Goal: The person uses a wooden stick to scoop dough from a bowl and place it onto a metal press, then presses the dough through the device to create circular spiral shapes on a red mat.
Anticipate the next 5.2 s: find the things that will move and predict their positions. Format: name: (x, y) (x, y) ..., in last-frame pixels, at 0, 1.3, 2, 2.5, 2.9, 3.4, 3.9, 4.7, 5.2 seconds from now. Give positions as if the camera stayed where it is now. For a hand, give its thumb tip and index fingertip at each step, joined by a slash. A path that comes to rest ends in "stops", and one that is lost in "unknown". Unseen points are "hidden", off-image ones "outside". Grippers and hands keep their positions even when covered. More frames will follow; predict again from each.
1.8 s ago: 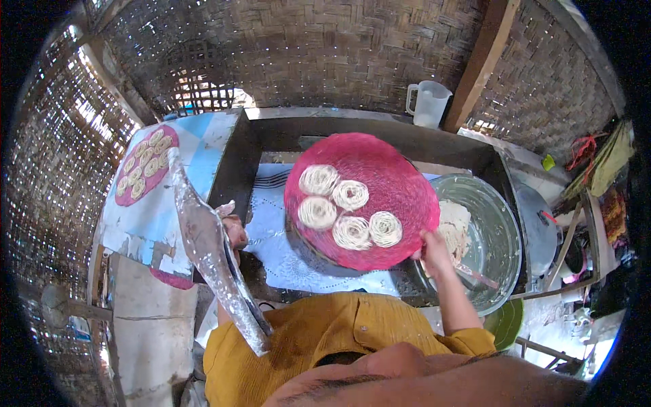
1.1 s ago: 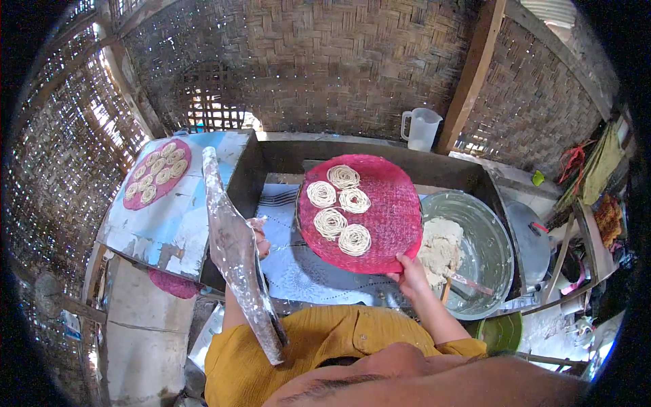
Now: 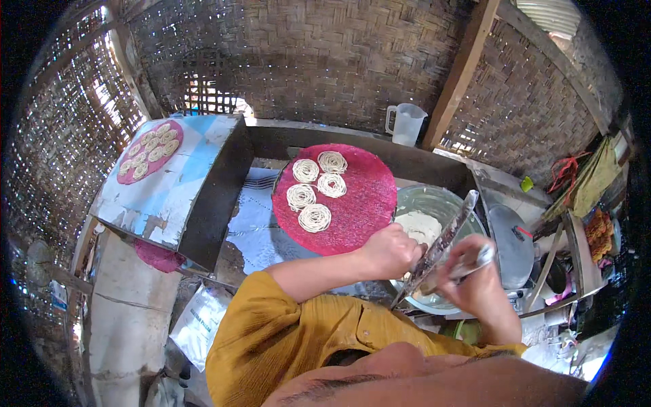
dough press barrel with handles: (437, 250) (249, 256) (247, 275) (282, 251) (371, 234) (346, 218) (316, 202) (333, 218) (341, 216)
dough press plunger with handles: (458, 269) (339, 238) (336, 263) (330, 268) (349, 271) (330, 266) (328, 256) (324, 267) (321, 266)
dough-coated wooden stick: hidden (436, 265) (415, 254) (440, 252) (452, 231) (475, 243) (425, 224) (465, 231) (458, 225)
left hand: (406, 258)/(405, 254) (283, 250)/(268, 216) (287, 278)/(262, 249) (306, 243)/(299, 232) (377, 243)/(368, 221) (346, 222)/(336, 209) (331, 205)/(331, 188) (345, 219)/(335, 204) (344, 219)/(329, 207)
right hand: (441, 273)/(455, 248) (442, 272)/(440, 269) (419, 264)/(417, 260) (448, 265)/(440, 260) (458, 233)/(447, 223) (449, 233)/(448, 221) (438, 222)/(442, 205) (439, 223)/(434, 217) (432, 219)/(424, 210)

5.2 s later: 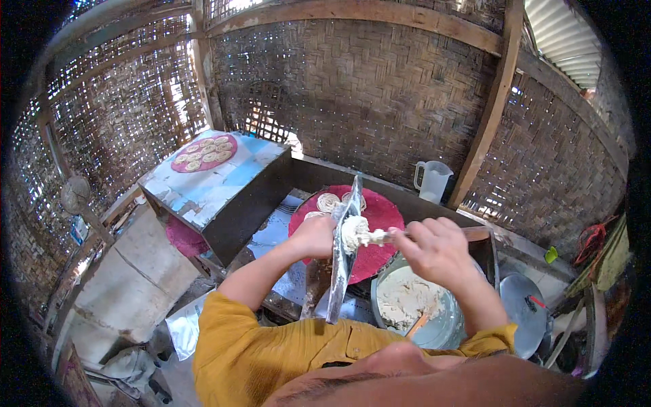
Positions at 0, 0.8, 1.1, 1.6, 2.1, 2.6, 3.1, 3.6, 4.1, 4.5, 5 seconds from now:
dough press barrel with handles: (345, 242) (353, 224) (370, 231) (373, 232) (310, 190) (322, 220) (339, 252) (346, 245) (355, 247) (353, 239) (357, 238)
dough press plunger with handles: (315, 280) (358, 268) (381, 261) (378, 272) (351, 248) (399, 251) (390, 232) (402, 234) (370, 227) (385, 216) (373, 223)
dough-coated wooden stick: (412, 237) (384, 242) (416, 225) (415, 221) (446, 274) hidden hidden hidden hidden hidden hidden
left hand: (345, 244)/(337, 232) (363, 226)/(366, 209) (371, 231)/(372, 218) (380, 236)/(384, 220) (336, 211)/(336, 186) (344, 224)/(359, 194) (340, 275)/(355, 243) (347, 261)/(350, 244) (361, 271)/(365, 248) (315, 184)/(348, 136) (314, 162)/(334, 165)
right hand: (411, 247)/(403, 236) (398, 263)/(399, 254) (427, 252)/(435, 245) (423, 247)/(430, 242) (460, 290)/(466, 283) (441, 261)/(391, 253) (406, 233)/(379, 232) (395, 248)/(416, 204) (361, 283)/(380, 232) (424, 274)/(386, 270) (403, 254)/(388, 269)

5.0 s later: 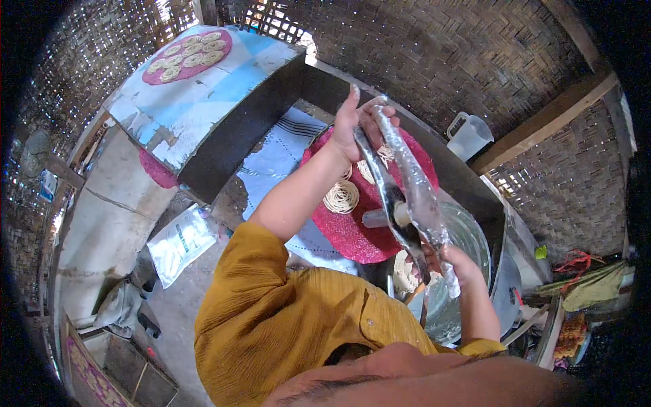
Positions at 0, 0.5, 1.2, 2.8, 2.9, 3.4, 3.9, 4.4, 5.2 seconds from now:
dough press barrel with handles: (395, 212) (390, 208) (377, 207) (422, 197) (419, 194) (413, 181) (415, 170) (412, 196) (438, 180)
dough press plunger with handles: (420, 198) (417, 203) (409, 216) (446, 191) (440, 188) (433, 180) (435, 173) (435, 203) (453, 188)
left hand: (351, 86)/(382, 99) (333, 73)/(361, 97) (312, 83)/(341, 115) (375, 58)/(426, 74) (373, 64)/(416, 76) (361, 65)/(401, 72) (355, 51)/(400, 57) (386, 92)/(421, 103) (398, 191)/(402, 175)
right hand: (446, 249)/(416, 247) (445, 274)/(428, 260) (432, 302)/(427, 265) (463, 242)/(436, 236) (457, 227)/(434, 231) (451, 226)/(443, 226) (451, 231)/(447, 215) (449, 256)/(445, 237) (457, 238)/(454, 224)

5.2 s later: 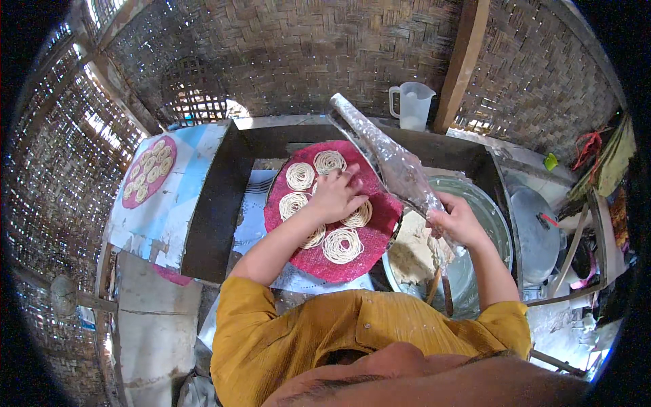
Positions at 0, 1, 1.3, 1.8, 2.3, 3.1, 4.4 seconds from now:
dough press barrel with handles: (381, 171) (256, 257) (298, 216) (402, 200) (381, 205) (369, 189) (402, 185)
dough press plunger with handles: (401, 169) (232, 251) (309, 217) (418, 190) (396, 198) (389, 183) (417, 181)
left hand: (361, 198)/(359, 181) (270, 232)/(259, 220) (324, 219)/(313, 205) (322, 108)/(360, 102) (311, 130)/(339, 117) (284, 103)/(311, 88) (390, 191)/(391, 192)
right hand: (428, 214)/(423, 200) (391, 238)/(383, 239) (390, 276)/(376, 281) (454, 214)/(434, 234) (438, 218)/(436, 237) (442, 218)/(442, 226) (449, 224)/(444, 224)

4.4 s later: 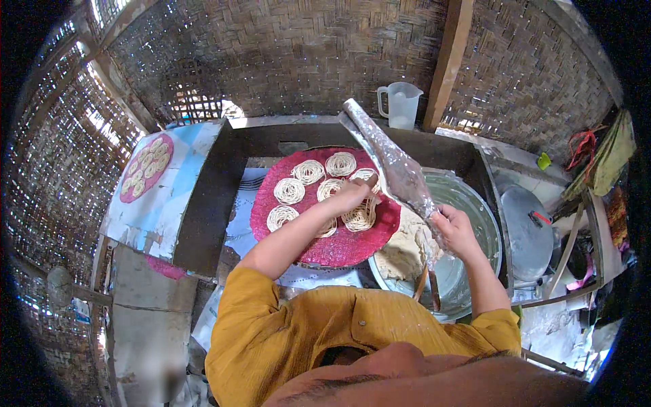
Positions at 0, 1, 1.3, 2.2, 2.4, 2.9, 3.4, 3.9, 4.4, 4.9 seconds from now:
dough press barrel with handles: (387, 178) (436, 174) (427, 222) (284, 184) (235, 215) (233, 231) (234, 247) (271, 228) (390, 221) (396, 200)
dough press plunger with handles: (402, 175) (464, 151) (477, 240) (396, 221) (349, 250) (338, 257) (336, 266) (333, 257) (365, 267) (366, 254)
dough-coated wooden stick: (430, 265) (430, 265) (430, 265) (438, 251) (437, 255) (444, 242) (426, 269) (437, 258) (467, 216) (483, 217)
left hand: (376, 186)/(379, 187) (422, 183)/(419, 170) (400, 235)/(405, 225) (324, 187)/(325, 164) (284, 219)/(276, 187) (283, 241)/(269, 211) (288, 252)/(270, 221) (291, 220)/(288, 204) (395, 221)/(395, 205) (389, 202)/(388, 189)
right hand: (432, 217)/(429, 217) (450, 166)/(468, 132) (480, 224)/(497, 181) (430, 270)/(436, 261) (452, 271)/(453, 266) (464, 255)/(461, 251) (435, 274)/(432, 271) (461, 272)/(458, 268) (491, 232)/(485, 210) (483, 232)/(483, 221)

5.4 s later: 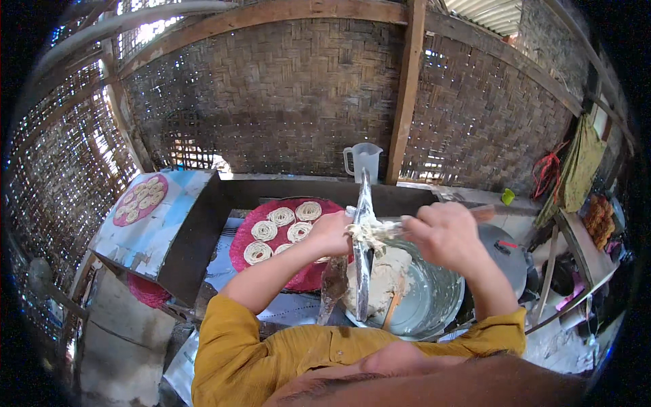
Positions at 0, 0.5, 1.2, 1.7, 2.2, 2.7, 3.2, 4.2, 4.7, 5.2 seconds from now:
dough press barrel with handles: (364, 236) (343, 221) (374, 232) (356, 222) (373, 237) (380, 219) (381, 211) (397, 225) (256, 159) (252, 217)
dough press plunger with handles: (334, 280) (339, 276) (343, 276) (331, 276) (342, 280) (361, 275) (367, 266) (350, 273) (310, 233) (345, 242)
dough-coated wooden stick: (417, 223) (402, 207) (435, 222) (443, 213) (426, 228) (399, 218) (407, 213) (432, 241) (397, 291) (408, 291)
left hand: (357, 238)/(355, 229) (351, 224)/(361, 216) (372, 231)/(372, 223) (357, 226)/(358, 220) (368, 240)/(363, 230) (370, 219)/(376, 211) (378, 210)/(384, 202) (387, 236)/(386, 225) (277, 190)/(288, 162) (273, 207)/(285, 184)
right hand: (417, 236)/(415, 227) (423, 228)/(431, 216) (443, 231)/(450, 222) (461, 227)/(462, 213) (420, 239)/(410, 228) (410, 245)/(409, 236) (421, 231)/(428, 224) (442, 258)/(441, 251) (393, 290)/(394, 285) (380, 240)/(332, 244)

